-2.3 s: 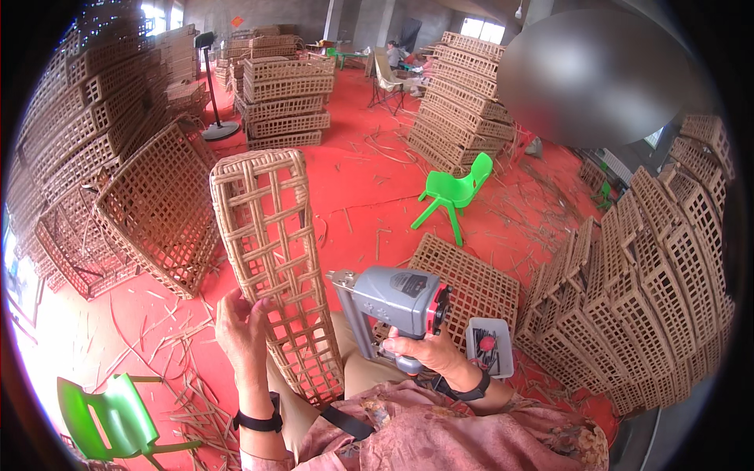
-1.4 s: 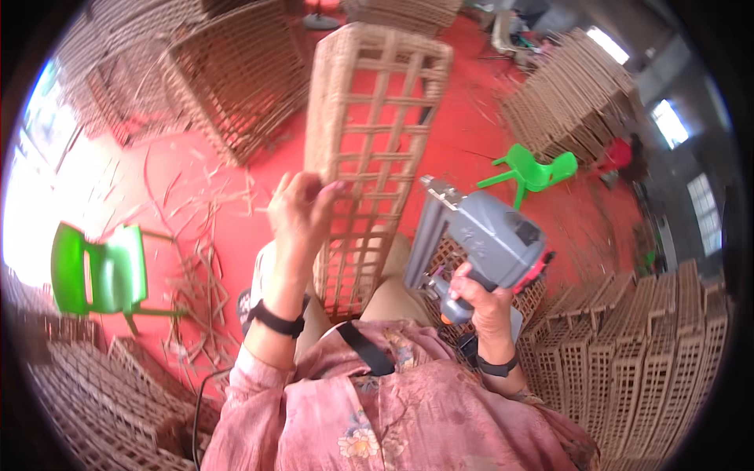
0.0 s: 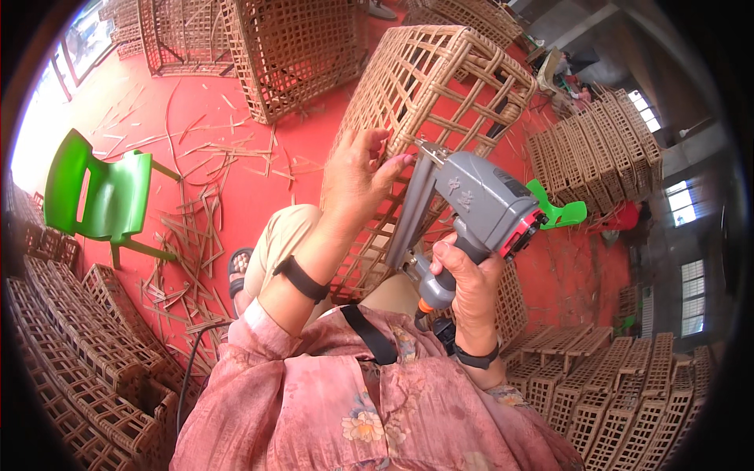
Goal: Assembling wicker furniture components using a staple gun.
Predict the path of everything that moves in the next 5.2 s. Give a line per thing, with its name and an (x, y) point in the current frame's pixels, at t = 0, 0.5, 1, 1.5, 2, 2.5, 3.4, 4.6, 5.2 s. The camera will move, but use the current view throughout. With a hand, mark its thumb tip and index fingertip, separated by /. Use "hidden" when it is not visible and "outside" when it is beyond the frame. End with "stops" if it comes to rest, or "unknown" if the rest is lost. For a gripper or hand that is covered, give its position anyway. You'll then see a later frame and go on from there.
woven wicker tray basket: (412, 144) (412, 141) (415, 142) (411, 141) (410, 136) (408, 138) (418, 176) (402, 156) (406, 158)
gray and red pneumatic staple gun: (474, 210) (467, 217) (455, 215) (449, 214) (451, 201) (451, 208) (504, 253) (473, 227) (469, 226)
left hand: (405, 158)/(384, 135) (402, 151)/(390, 138) (398, 161)/(387, 136) (398, 163)/(391, 137) (396, 160)/(392, 132) (396, 159)/(389, 133) (398, 155)/(407, 130) (389, 144)/(371, 122) (392, 146)/(375, 121)
right hand: (439, 246)/(449, 235) (429, 253)/(441, 242) (417, 250)/(430, 240) (409, 245)/(423, 242) (404, 232)/(420, 226) (409, 237)/(422, 225) (467, 272)/(473, 273) (446, 250)/(456, 244) (439, 243)/(447, 244)

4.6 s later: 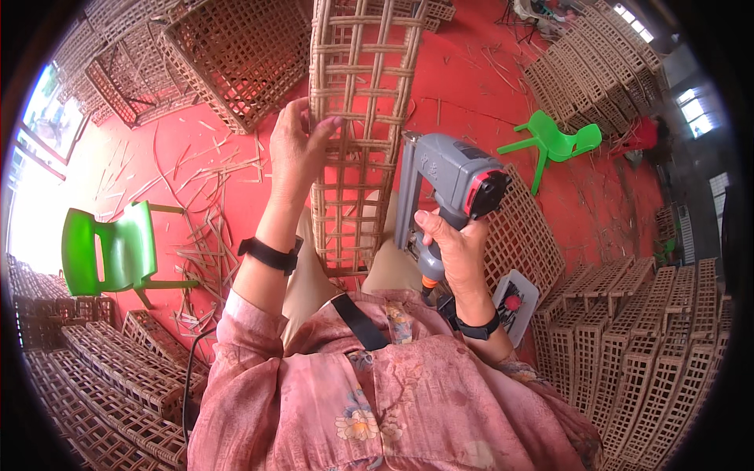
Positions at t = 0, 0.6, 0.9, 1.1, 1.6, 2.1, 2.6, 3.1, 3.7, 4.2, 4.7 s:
woven wicker tray basket: (357, 127) (361, 128) (363, 126) (362, 123) (354, 130) (380, 94) (353, 97) (340, 104) (342, 101) stops
gray and red pneumatic staple gun: (448, 183) (444, 182) (444, 174) (442, 168) (438, 173) (490, 193) (462, 215) (461, 281) (438, 305) (442, 319) (444, 316)
left hand: (337, 120)/(314, 104) (340, 121)/(318, 102) (335, 120)/(317, 98) (331, 120)/(319, 99) (335, 121)/(317, 107) (403, 131)/(397, 107) (336, 151)/(318, 117) (315, 174)/(302, 153) (318, 179)/(310, 159) (320, 183)/(306, 159) (322, 182)/(306, 181)
right hand: (420, 217)/(433, 206) (413, 210)/(425, 208) (408, 201)/(421, 200) (405, 195)/(418, 195) (405, 198)/(417, 187) (449, 211)/(455, 218) (441, 224)/(449, 217) (446, 298)/(448, 304) (426, 323)/(427, 321) (426, 322)/(428, 319) (424, 318)/(425, 315)

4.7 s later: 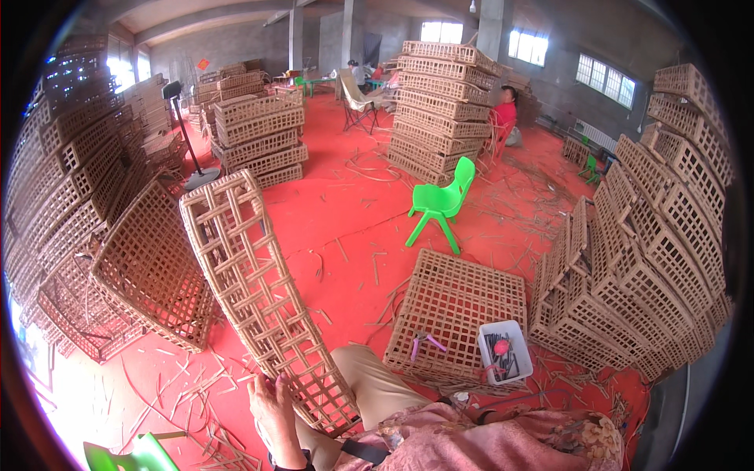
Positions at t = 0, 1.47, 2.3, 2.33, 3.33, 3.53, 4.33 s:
woven wicker tray basket: (259, 306) (258, 297) (253, 310) (254, 311) (261, 303) (261, 304) (283, 322)
gray and red pneumatic staple gun: (457, 400) (463, 407) (451, 354) (452, 351) (414, 338) (412, 343) (381, 351)
left hand: (281, 378)/(270, 382) (257, 346)/(248, 349) (258, 353)/(250, 359) (257, 353)/(250, 359) (271, 363)/(258, 360) (273, 364)/(259, 359) (284, 360)/(262, 358)
right hand: (442, 415)/(442, 411) (461, 421)/(460, 419) (445, 370)/(445, 366) (444, 364)/(444, 360) (417, 378)/(413, 361) (415, 383)/(411, 362) (391, 390)/(393, 380)

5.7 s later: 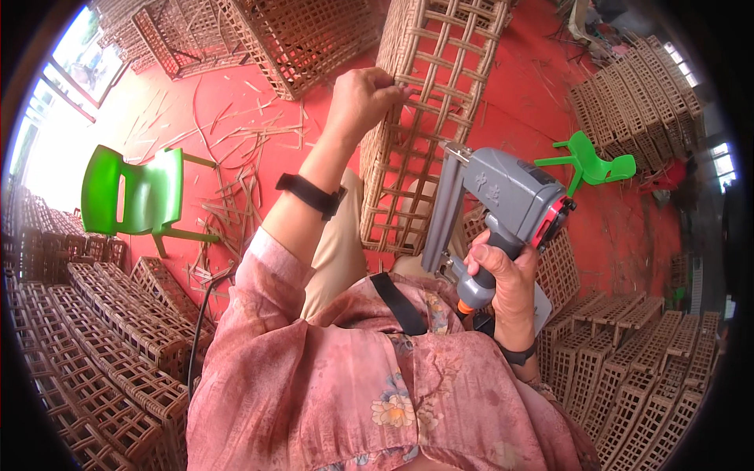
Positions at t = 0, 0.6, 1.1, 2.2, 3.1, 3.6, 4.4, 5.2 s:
woven wicker tray basket: (426, 108) (422, 117) (423, 114) (423, 110) (426, 98) (425, 92) (422, 98) (425, 120)
gray and red pneumatic staple gun: (501, 203) (495, 202) (488, 203) (453, 216) (446, 191) (440, 188) (440, 193) (511, 214)
left hand: (408, 90)/(391, 87) (398, 142)/(377, 135) (401, 166)/(374, 154) (396, 169)/(379, 166) (400, 164)/(387, 150) (397, 165)/(388, 147) (395, 166)/(386, 151) (389, 162)/(403, 138)
right hand: (478, 246)/(480, 238) (470, 250)/(479, 241) (467, 247)/(475, 241) (435, 259)/(445, 248) (427, 225)/(439, 217) (417, 221)/(431, 209) (414, 223)/(429, 198) (489, 238)/(498, 234)

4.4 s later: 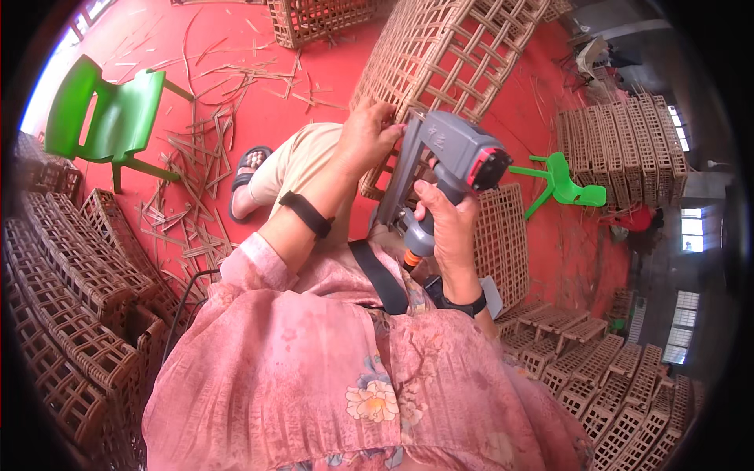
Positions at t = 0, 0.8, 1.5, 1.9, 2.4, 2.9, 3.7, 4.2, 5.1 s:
woven wicker tray basket: (445, 71) (443, 92) (436, 93) (437, 81) (439, 89) (440, 93) (435, 85) (432, 89) (441, 25)
gray and red pneumatic staple gun: (448, 162) (524, 201) (525, 204) (524, 185) (518, 184) (514, 184) (512, 180) (512, 203) (466, 220)
left hand: (399, 128)/(392, 110) (395, 122)/(416, 102) (416, 86)/(409, 51) (410, 83)/(407, 43) (407, 89)/(408, 46) (411, 94)/(405, 53) (406, 91)/(405, 52) (402, 97)/(399, 58) (419, 19)/(415, 3)
right hand: (416, 186)/(433, 165) (484, 217)/(490, 216) (480, 223)/(484, 216) (477, 209)/(483, 199) (472, 205)/(474, 200) (469, 207)/(472, 204) (465, 189)/(468, 190) (479, 211)/(480, 209) (444, 237)/(464, 227)

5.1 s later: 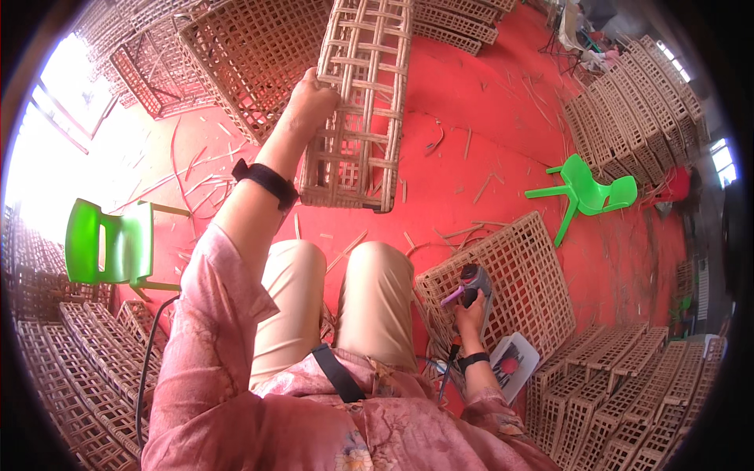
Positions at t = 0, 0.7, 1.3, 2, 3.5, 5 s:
woven wicker tray basket: (363, 88) (367, 121) (382, 129) (381, 101) (380, 115) (361, 136)
left hand: (333, 95)/(328, 76) (339, 107)/(332, 91) (360, 121)/(348, 90) (356, 108)/(349, 83) (352, 138)/(331, 99) (336, 194)/(313, 163)
right hand: (460, 308)/(482, 291) (460, 154)/(469, 137) (413, 152)/(414, 121) (407, 137)/(408, 115) (410, 153)/(396, 161) (381, 252)/(379, 236)

